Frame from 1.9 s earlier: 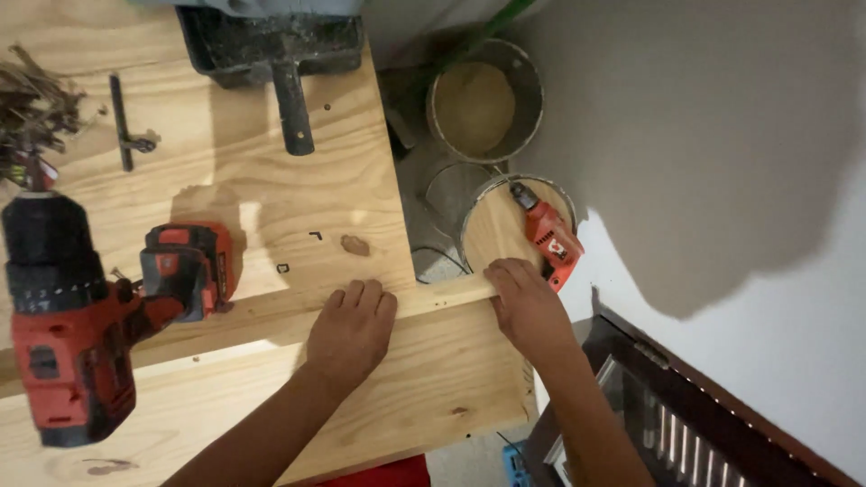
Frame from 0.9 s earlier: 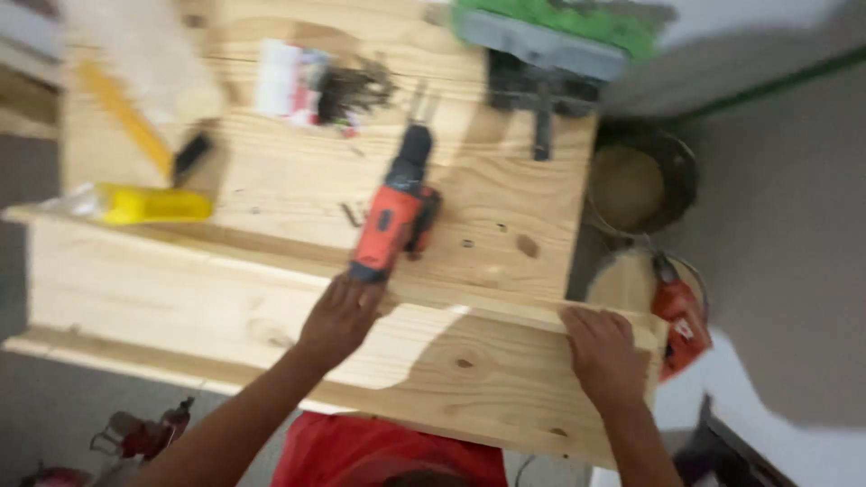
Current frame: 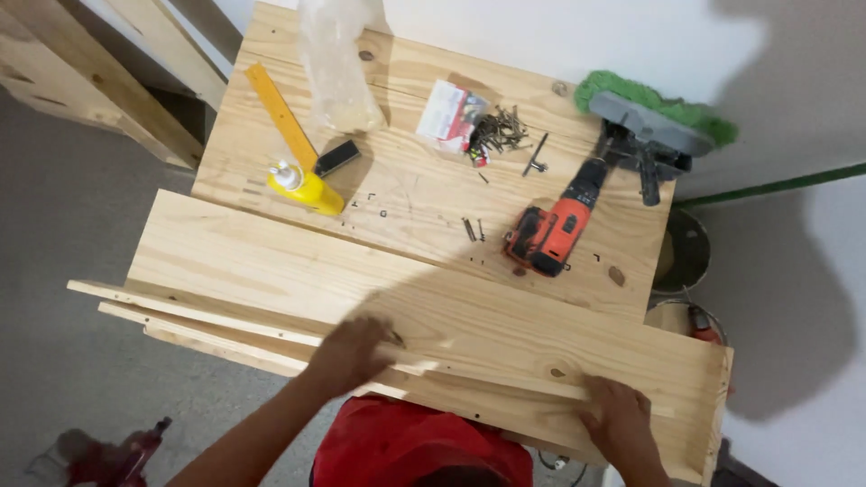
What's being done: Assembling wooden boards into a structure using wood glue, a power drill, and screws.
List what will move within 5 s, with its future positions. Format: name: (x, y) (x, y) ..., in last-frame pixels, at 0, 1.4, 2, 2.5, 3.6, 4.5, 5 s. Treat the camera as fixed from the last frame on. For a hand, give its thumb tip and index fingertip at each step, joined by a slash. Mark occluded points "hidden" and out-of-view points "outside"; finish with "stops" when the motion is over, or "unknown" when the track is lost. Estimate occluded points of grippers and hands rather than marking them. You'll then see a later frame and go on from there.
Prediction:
long narrow wooden strip: (359, 348) (359, 397) stops
yellow glue bottle: (310, 191) (646, 404) (718, 391) (725, 391) (716, 390) (684, 380) (657, 374)
left hand: (386, 354)/(389, 344) (686, 374)/(648, 373) (756, 367)/(716, 378) (758, 370)/(718, 381) (740, 361)/(708, 373) (705, 352)/(677, 366) (677, 347)/(653, 361)
right hand: (583, 414)/(589, 380) (668, 392)/(649, 389) (734, 374)/(715, 382) (731, 369)/(715, 376) (722, 369)/(707, 376) (686, 360)/(675, 369) (655, 356)/(647, 365)

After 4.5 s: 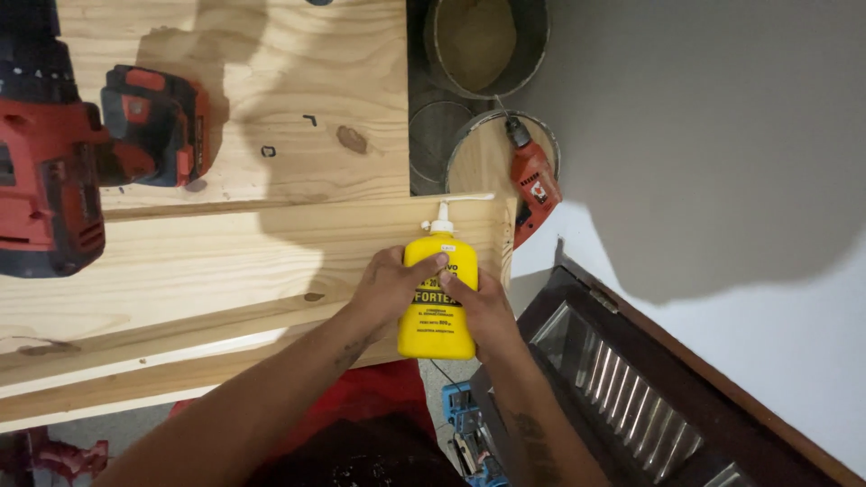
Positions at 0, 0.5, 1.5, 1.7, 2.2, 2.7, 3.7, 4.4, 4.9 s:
yellow glue bottle: (438, 294) (401, 301) (292, 318) (268, 322) (212, 331) (150, 340) outside outside outside
left hand: (455, 256)/(436, 271) (415, 263)/(402, 278) (291, 277)/(296, 290) (261, 282)/(268, 294) (206, 287)/(219, 304) (132, 297)/(151, 313) outside/(10, 320) outside outside
right hand: (435, 271)/(437, 273) (395, 279)/(402, 279) (283, 294)/(298, 296) (258, 298)/(276, 300) (191, 306)/(215, 309) (121, 311)/(159, 312) outside outside outside

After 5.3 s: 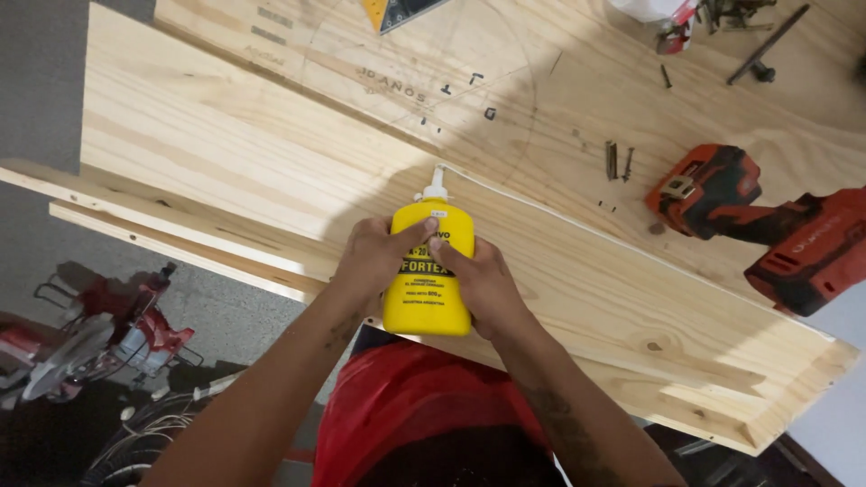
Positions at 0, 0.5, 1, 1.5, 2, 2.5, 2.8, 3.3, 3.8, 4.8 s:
yellow glue bottle: (429, 265) (388, 245) (352, 230) (304, 210) (266, 196) (234, 183) (214, 172) (183, 160) (155, 147) (36, 104)
left hand: (442, 222)/(428, 240) (403, 203)/(395, 221) (354, 182)/(349, 206) (299, 162)/(305, 186) (256, 147)/(270, 172) (213, 134)/(232, 158) (190, 125)/(211, 148) (152, 111)/(178, 132) (117, 96)/(151, 123) outside/(38, 75)
right hand: (426, 236)/(426, 250) (386, 218)/(392, 229) (340, 198)/(351, 214) (288, 177)/(308, 197) (235, 162)/(258, 179) (205, 149)/(235, 170) (167, 133)/(207, 153) (132, 118)/(183, 136) (99, 110)/(169, 124) outside/(52, 78)

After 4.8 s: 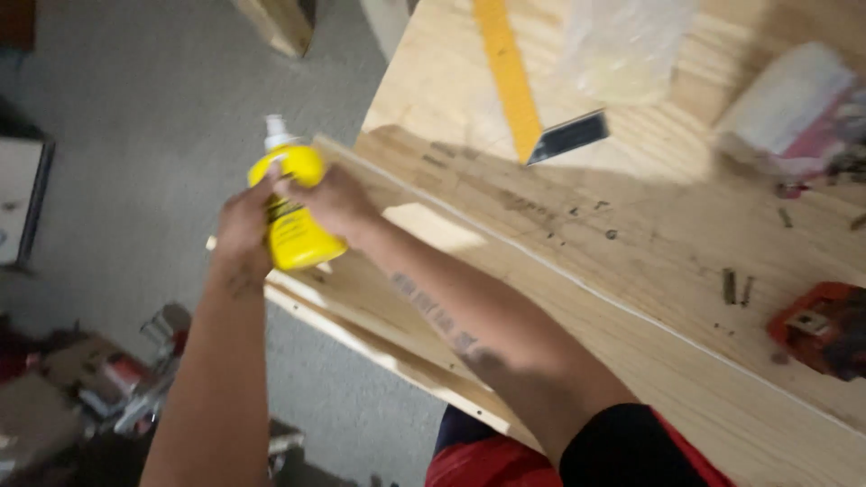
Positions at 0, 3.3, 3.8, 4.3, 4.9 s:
long narrow wooden strip: (440, 363) outside outside outside outside
right hand: (270, 188)/(301, 183) outside outside outside outside

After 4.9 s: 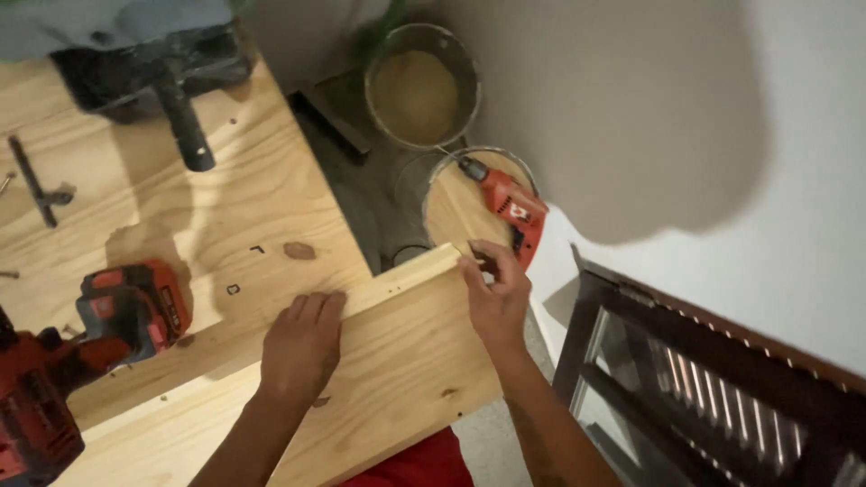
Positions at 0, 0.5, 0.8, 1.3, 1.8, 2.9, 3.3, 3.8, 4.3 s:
long narrow wooden strip: (237, 363) (242, 343) (250, 344) (256, 341) (259, 341) (251, 342) (244, 342) (230, 340) (221, 348)
left hand: (330, 322)/(339, 299) (317, 302)/(336, 295) (316, 305)/(337, 291) (323, 310)/(338, 288) (319, 307)/(337, 289) (335, 321)/(340, 304) (335, 318)/(339, 303) (340, 307)/(337, 302) (335, 306)/(331, 310)
right hand: (464, 259)/(472, 245) (464, 250)/(470, 236) (450, 215)/(445, 187) (448, 217)/(436, 194) (463, 212)/(460, 195) (455, 255)/(468, 244) (454, 253)/(467, 241) (454, 252)/(468, 241) (470, 247)/(475, 234)

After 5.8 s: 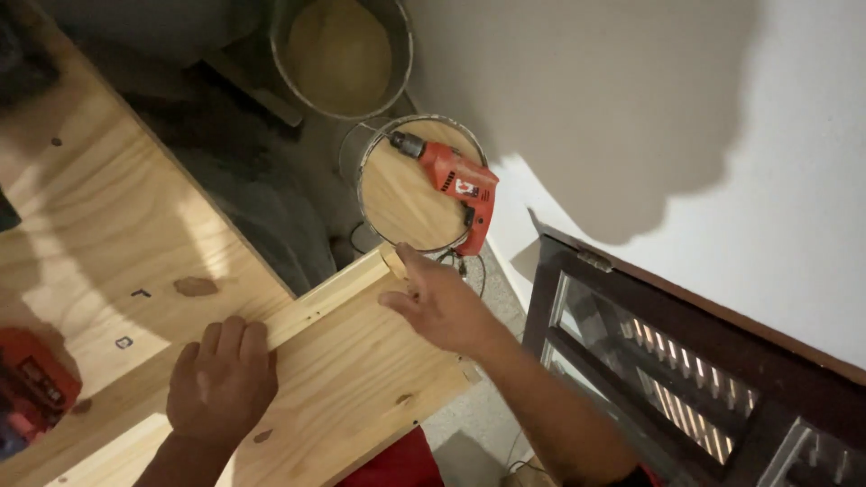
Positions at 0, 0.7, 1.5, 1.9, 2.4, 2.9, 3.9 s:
long narrow wooden strip: (203, 379) (186, 401) (141, 419) (104, 437) outside outside outside
left hand: (246, 336)/(253, 357) (253, 344)/(256, 356) (269, 347)/(263, 344) (272, 350)/(271, 337) (261, 364)/(258, 345) (265, 343)/(256, 314) (226, 343)/(228, 336)
right hand: (386, 292)/(396, 242) (394, 280)/(397, 256) (385, 292)/(399, 237) (377, 292)/(373, 248) outside outside outside

